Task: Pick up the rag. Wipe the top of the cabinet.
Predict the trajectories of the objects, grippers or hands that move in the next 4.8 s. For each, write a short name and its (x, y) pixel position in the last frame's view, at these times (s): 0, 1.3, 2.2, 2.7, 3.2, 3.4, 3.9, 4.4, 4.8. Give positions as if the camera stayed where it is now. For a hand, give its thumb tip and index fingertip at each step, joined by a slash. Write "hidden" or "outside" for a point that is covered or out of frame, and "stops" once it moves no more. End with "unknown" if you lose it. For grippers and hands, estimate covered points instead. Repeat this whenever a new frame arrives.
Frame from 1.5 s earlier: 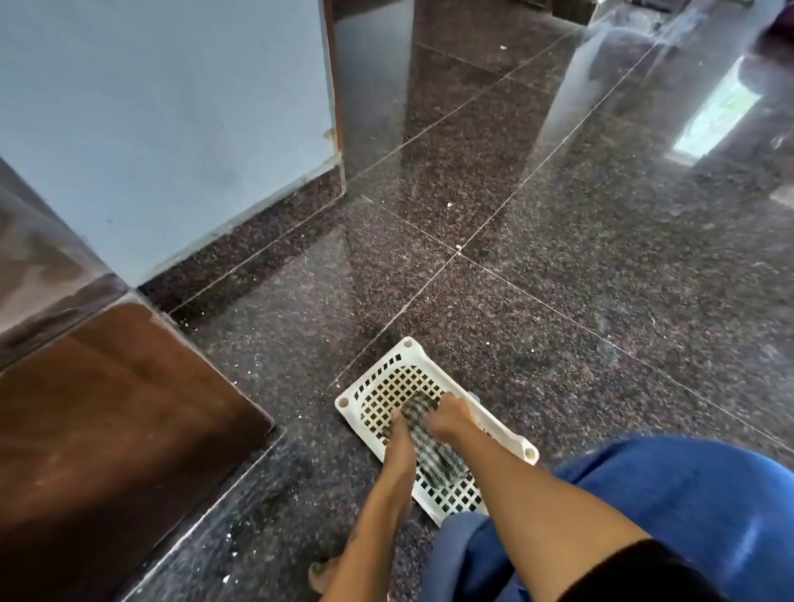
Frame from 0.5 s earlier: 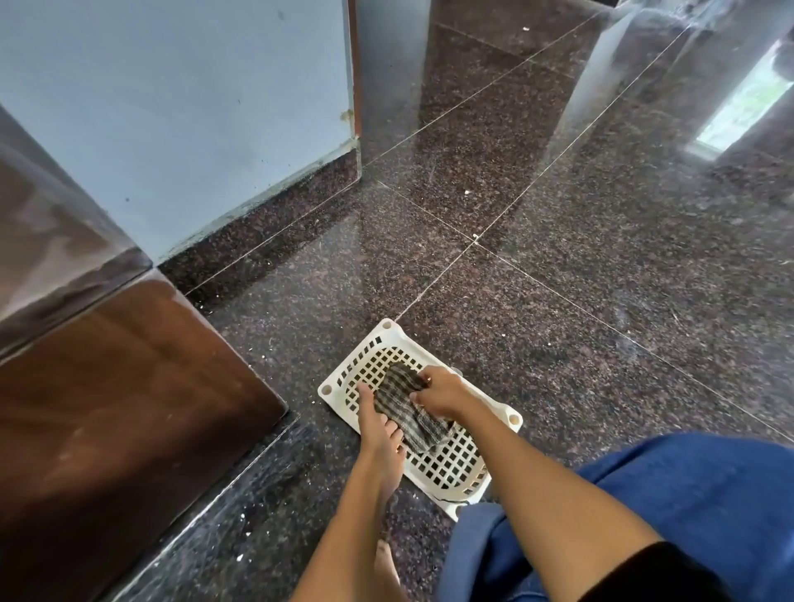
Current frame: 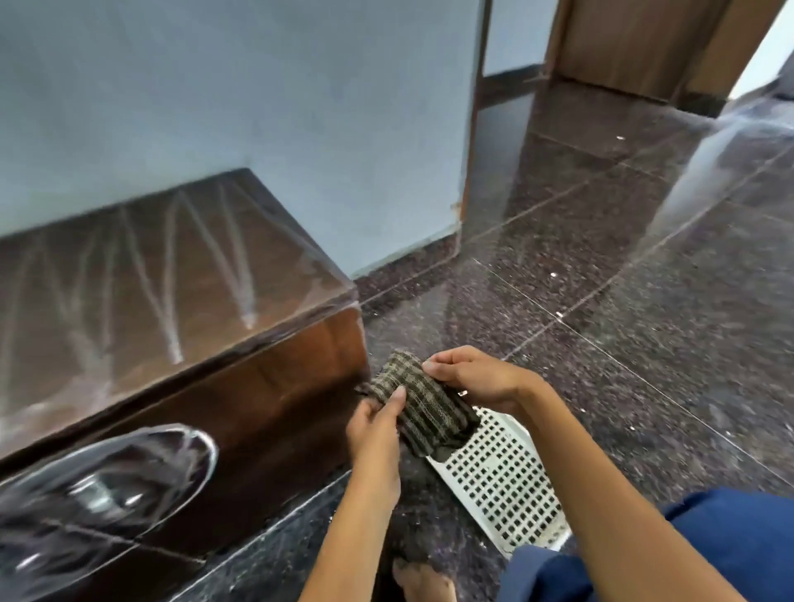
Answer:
checkered rag: (422, 405) outside outside outside outside outside outside outside outside
left hand: (405, 393)/(403, 391) outside outside outside outside outside outside unknown
right hand: (420, 368)/(417, 381) outside outside outside outside outside outside outside outside

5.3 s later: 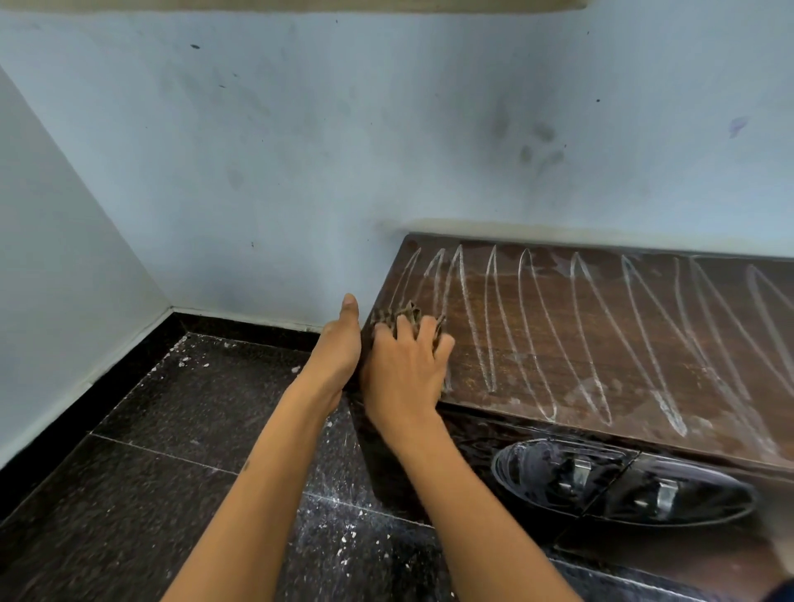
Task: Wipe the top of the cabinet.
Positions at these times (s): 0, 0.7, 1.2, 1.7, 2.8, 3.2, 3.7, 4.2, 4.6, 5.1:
checkered rag: (407, 324) (405, 331) (404, 331) (407, 322) (413, 322) (412, 310) (416, 315) (413, 305) (419, 314) (423, 293)
left hand: (348, 296)/(363, 320) (350, 288)/(367, 310) (352, 290)/(373, 307) (371, 324)/(389, 336) (382, 390)/(371, 336) (388, 397)/(371, 336) (392, 398)/(379, 331) (402, 384)/(378, 332) (389, 382)/(382, 329) (390, 366)/(381, 318)
right hand: (379, 346)/(383, 326) (373, 358)/(385, 324) (363, 360)/(378, 326) (386, 341)/(389, 310) (392, 339)/(395, 310) (387, 330)/(395, 300) (391, 331)/(397, 305) (399, 313)/(399, 295) (392, 329)/(401, 304) (392, 308)/(407, 280)

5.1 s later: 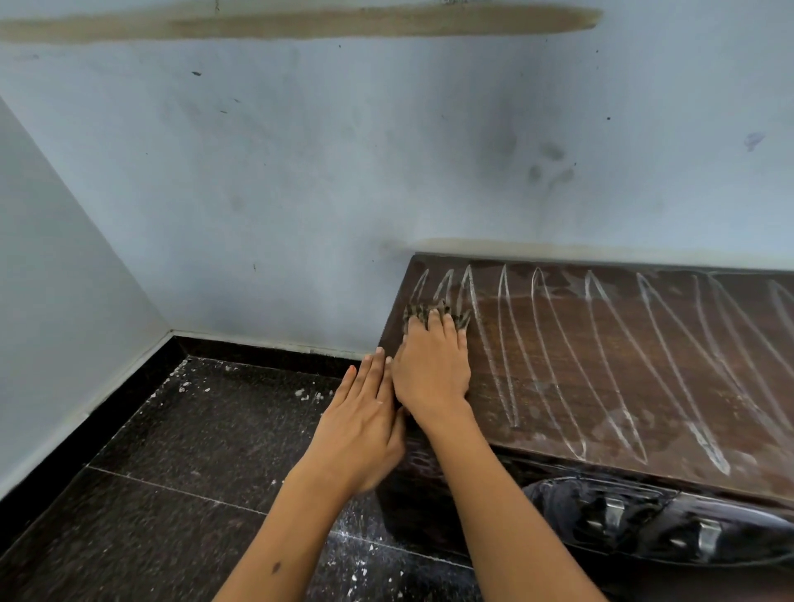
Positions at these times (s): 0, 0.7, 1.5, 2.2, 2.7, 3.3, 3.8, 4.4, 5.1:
checkered rag: (434, 318) (426, 289) (430, 264) (431, 251) (463, 251) (455, 261) (454, 281) (466, 298) (471, 304)
left hand: (403, 398)/(391, 346) (413, 395)/(396, 343) (423, 383)/(401, 335) (427, 373)/(405, 329) (430, 365)/(407, 323) (430, 356)/(410, 316) (429, 342)/(415, 307) stops
right hand: (403, 335)/(417, 304) (395, 311)/(412, 282) (405, 285)/(417, 263) (419, 269)/(418, 257) (444, 263)/(448, 259) (433, 280)/(434, 263) (434, 298)/(436, 273) (447, 311)/(447, 285) (451, 324)/(456, 294)

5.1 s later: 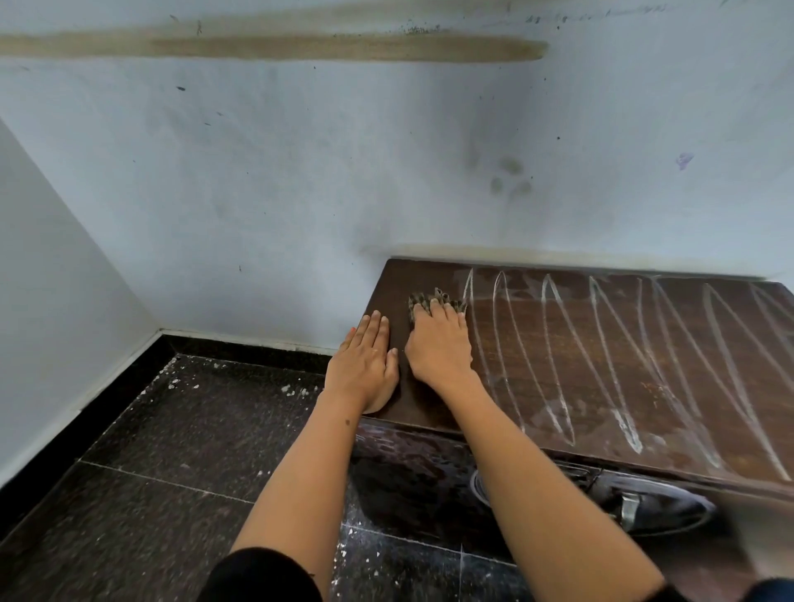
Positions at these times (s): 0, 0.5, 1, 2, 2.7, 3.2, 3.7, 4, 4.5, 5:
checkered rag: (435, 307) (443, 328) (452, 371) (459, 367) (466, 347) (484, 358) (488, 361) (477, 336) (482, 348) (488, 342)
left hand: (393, 344)/(382, 311) (393, 346)/(380, 314) (404, 339)/(385, 310) (405, 338)/(385, 310) (420, 336)/(402, 305) (422, 336)/(406, 308) (421, 336)/(405, 309) (421, 336)/(405, 309) (423, 336)/(406, 310) (436, 333)/(420, 305)
right hand: (417, 325)/(422, 297) (416, 351)/(426, 317) (428, 401)/(433, 355) (434, 392)/(436, 352) (446, 367)/(449, 332) (464, 382)/(464, 346) (471, 388)/(466, 354) (457, 358)/(458, 324) (468, 372)/(465, 334) (472, 365)/(471, 326)

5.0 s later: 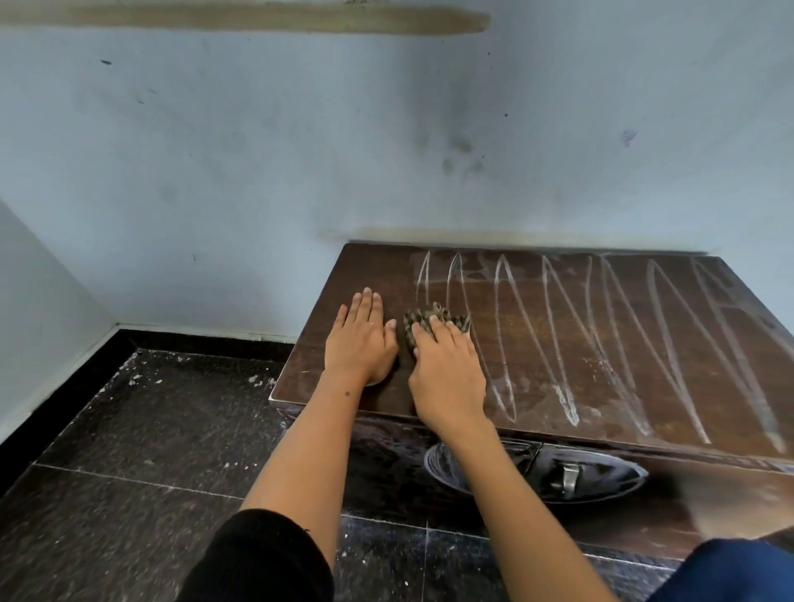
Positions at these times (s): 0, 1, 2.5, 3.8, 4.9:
checkered rag: (437, 324) (443, 338) (434, 300) (434, 277) (429, 249)
right hand: (421, 348)/(420, 309) (426, 368)/(424, 330) (415, 318)/(416, 286) (417, 296)/(419, 266) (405, 266)/(411, 241)

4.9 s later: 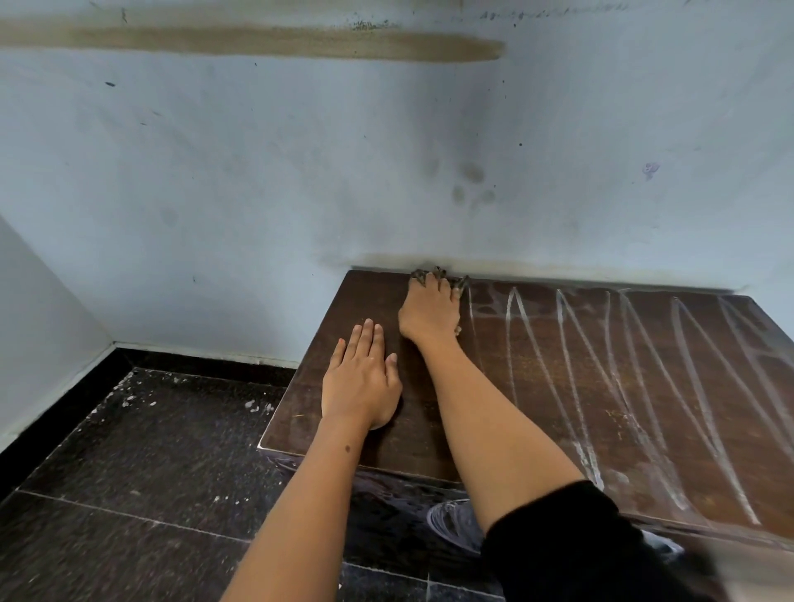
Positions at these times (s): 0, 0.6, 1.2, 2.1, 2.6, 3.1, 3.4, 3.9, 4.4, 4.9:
checkered rag: (437, 281) (408, 271) (415, 274) (473, 307) (489, 330) (496, 346) (511, 402) (513, 408) (509, 402) (538, 407)
left hand: (388, 349)/(375, 317) (389, 349)/(376, 316) (389, 349)/(376, 318) (438, 359)/(419, 325) (437, 359)/(418, 327) (438, 359)/(418, 326) (437, 359)/(418, 327) (436, 359)/(416, 326) (436, 359)/(416, 327) (475, 364)/(449, 332)
right hand: (411, 297)/(418, 271) (392, 292)/(391, 268) (403, 293)/(396, 273) (457, 326)/(451, 297) (472, 350)/(467, 318) (481, 369)/(474, 334) (498, 443)/(486, 398) (498, 450)/(486, 403) (489, 441)/(482, 394) (520, 441)/(510, 393)

